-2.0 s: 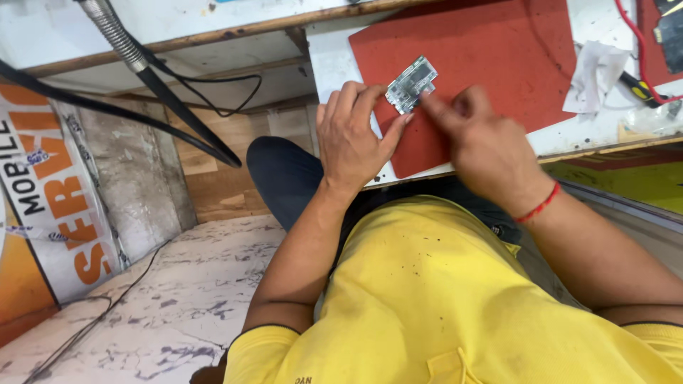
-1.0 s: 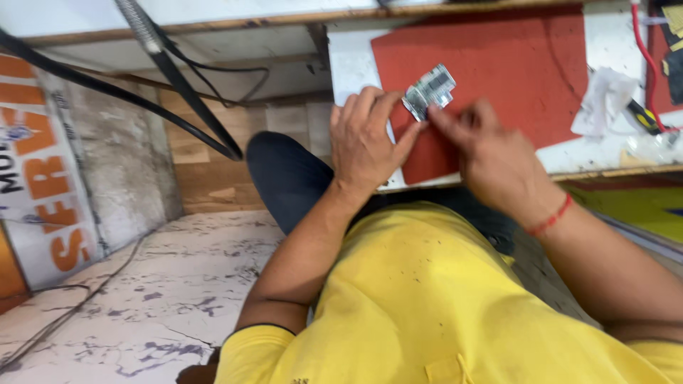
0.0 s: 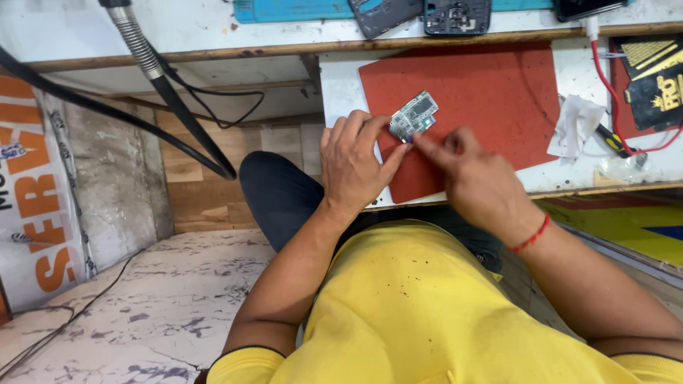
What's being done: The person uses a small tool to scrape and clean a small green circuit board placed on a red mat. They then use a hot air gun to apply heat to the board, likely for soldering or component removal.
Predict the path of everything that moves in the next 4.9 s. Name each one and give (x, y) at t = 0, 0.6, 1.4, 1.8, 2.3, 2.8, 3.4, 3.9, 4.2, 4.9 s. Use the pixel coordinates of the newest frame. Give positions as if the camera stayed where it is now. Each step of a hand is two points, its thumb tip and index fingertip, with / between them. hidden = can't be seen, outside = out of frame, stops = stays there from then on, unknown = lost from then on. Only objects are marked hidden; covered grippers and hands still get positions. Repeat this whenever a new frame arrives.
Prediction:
small green circuit board: (414, 116) (407, 118) (409, 118) (408, 123) (406, 116) (401, 119) (399, 118) (397, 121) (397, 121) (404, 122)
purple and teal toothbrush: (412, 135) (428, 106) (422, 120) (409, 130) (410, 141) (403, 140) (417, 108) (402, 136) (399, 137) (418, 129)
left hand: (408, 146)/(388, 119) (407, 148)/(386, 121) (406, 151)/(386, 123) (403, 151)/(382, 121) (400, 146)/(378, 109) (400, 148)/(377, 118) (399, 153)/(375, 123) (394, 154)/(374, 122) (396, 151)/(375, 119) (397, 152)/(380, 126)
right hand: (454, 169)/(417, 138) (456, 149)/(429, 118) (457, 157)/(427, 123) (448, 162)/(414, 127) (453, 172)/(414, 138) (448, 172)/(411, 143) (455, 147)/(421, 112) (439, 170)/(405, 137) (444, 176)/(407, 140) (459, 167)/(423, 132)

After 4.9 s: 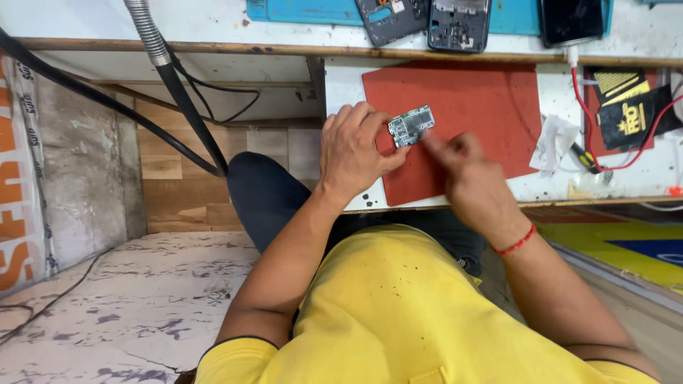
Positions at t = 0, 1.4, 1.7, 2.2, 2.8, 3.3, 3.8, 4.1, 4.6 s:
small green circuit board: (411, 126) (413, 117) (421, 126) (419, 125) (422, 121) (425, 117) (417, 122) (418, 122) (422, 116)
purple and teal toothbrush: (423, 133) (422, 132) (433, 132) (438, 116) (419, 149) (406, 123) (435, 124) (440, 109) (427, 119)
left hand: (402, 154)/(388, 127) (408, 145)/(387, 118) (411, 153)/(393, 128) (413, 152)/(395, 129) (413, 151)/(398, 111) (408, 152)/(399, 114) (411, 147)/(394, 109) (413, 151)/(397, 118) (412, 148)/(399, 119)
right hand: (459, 173)/(428, 137) (451, 167)/(426, 131) (465, 160)/(438, 131) (468, 154)/(445, 116) (456, 181)/(426, 146) (440, 158)/(417, 126) (460, 161)/(438, 122) (467, 149)/(446, 111) (461, 156)/(436, 120)

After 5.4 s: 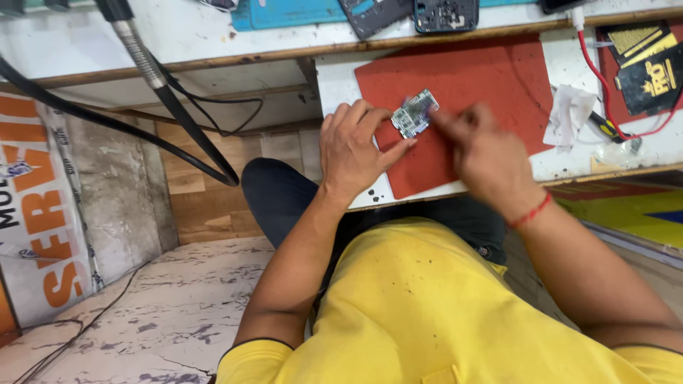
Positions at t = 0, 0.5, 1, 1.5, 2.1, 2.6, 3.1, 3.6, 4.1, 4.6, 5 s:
small green circuit board: (414, 114) (413, 113) (411, 114) (410, 118) (413, 110) (414, 100) (413, 112) (410, 116) (406, 120) (407, 112) (407, 119)
purple and teal toothbrush: (429, 110) (421, 125) (421, 117) (434, 97) (412, 123) (408, 122) (412, 127) (403, 112) (428, 102) (420, 108) (430, 108)
right hand: (459, 140)/(432, 112) (456, 155)/(426, 126) (459, 148)/(425, 117) (469, 132)/(440, 98) (459, 155)/(419, 126) (445, 154)/(414, 125) (455, 163)/(418, 127) (441, 145)/(411, 112) (461, 133)/(433, 99) (457, 142)/(425, 109) (465, 135)/(436, 103)

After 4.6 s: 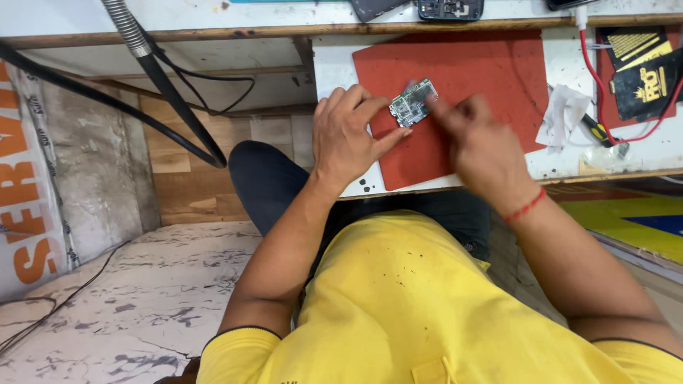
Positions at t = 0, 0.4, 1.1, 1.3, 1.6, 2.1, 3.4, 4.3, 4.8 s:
small green circuit board: (413, 102) (413, 110) (411, 111) (412, 108) (410, 101) (409, 102) (410, 116) (396, 123) (405, 127)
purple and teal toothbrush: (426, 99) (436, 100) (429, 95) (415, 134) (415, 123) (396, 103) (423, 93) (402, 132) (431, 121)
left hand: (407, 138)/(389, 108) (407, 139)/(387, 110) (407, 139)/(387, 110) (404, 139)/(385, 107) (404, 136)/(381, 94) (398, 140)/(381, 103) (399, 141)/(387, 103) (396, 146)/(372, 123) (402, 145)/(380, 122)
right hand: (460, 136)/(431, 101) (469, 130)/(442, 95) (464, 125)/(436, 93) (458, 167)/(421, 131) (455, 160)/(421, 119) (435, 142)/(408, 108) (464, 102)/(424, 91) (435, 164)/(407, 130) (460, 158)/(437, 113)

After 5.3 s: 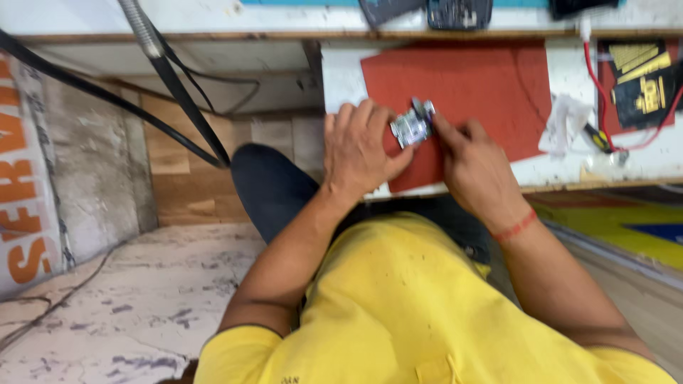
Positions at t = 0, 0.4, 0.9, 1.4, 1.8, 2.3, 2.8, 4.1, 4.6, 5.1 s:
purple and teal toothbrush: (428, 115) (422, 134) (431, 133) (445, 116) (437, 119) (442, 99) (448, 116) (434, 115) (429, 125) (442, 109)
right hand: (453, 150)/(436, 114) (452, 167)/(429, 133) (463, 171)/(436, 130) (470, 144)/(451, 111) (464, 143)/(439, 115) (467, 122)/(448, 92) (481, 146)/(456, 110) (490, 123)/(440, 111) (457, 168)/(437, 131) (463, 151)/(447, 110)

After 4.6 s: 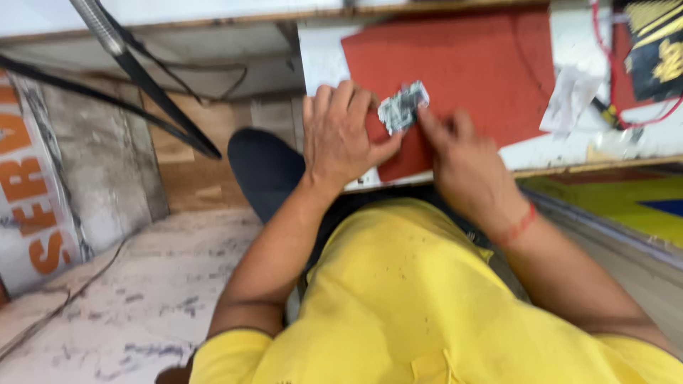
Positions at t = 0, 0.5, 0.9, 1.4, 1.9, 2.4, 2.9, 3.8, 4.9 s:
small green circuit board: (403, 107) (400, 99) (400, 101) (401, 101) (395, 108) (395, 108) (395, 108) (401, 101) (413, 89)
purple and teal toothbrush: (416, 107) (429, 88) (420, 81) (427, 80) (507, 66) (507, 84) (519, 84) stops
black hot air gun with hose: hidden hidden hidden hidden outside outside (378, 127) (317, 141) (333, 124)
left hand: (399, 140)/(374, 115) (394, 134)/(367, 110) (400, 132)/(372, 103) (401, 131)/(372, 104) (316, 85)/(274, 64) outside (352, 162)/(330, 152) (332, 125)/(333, 117) (353, 109)/(347, 101)
right hand: (446, 152)/(425, 112) (453, 133)/(434, 90) (450, 120)/(425, 81) (449, 110)/(431, 75) (508, 97)/(513, 64) (461, 115)/(472, 83) (412, 120)/(416, 93) (437, 109)/(422, 63) (442, 91)/(434, 62)

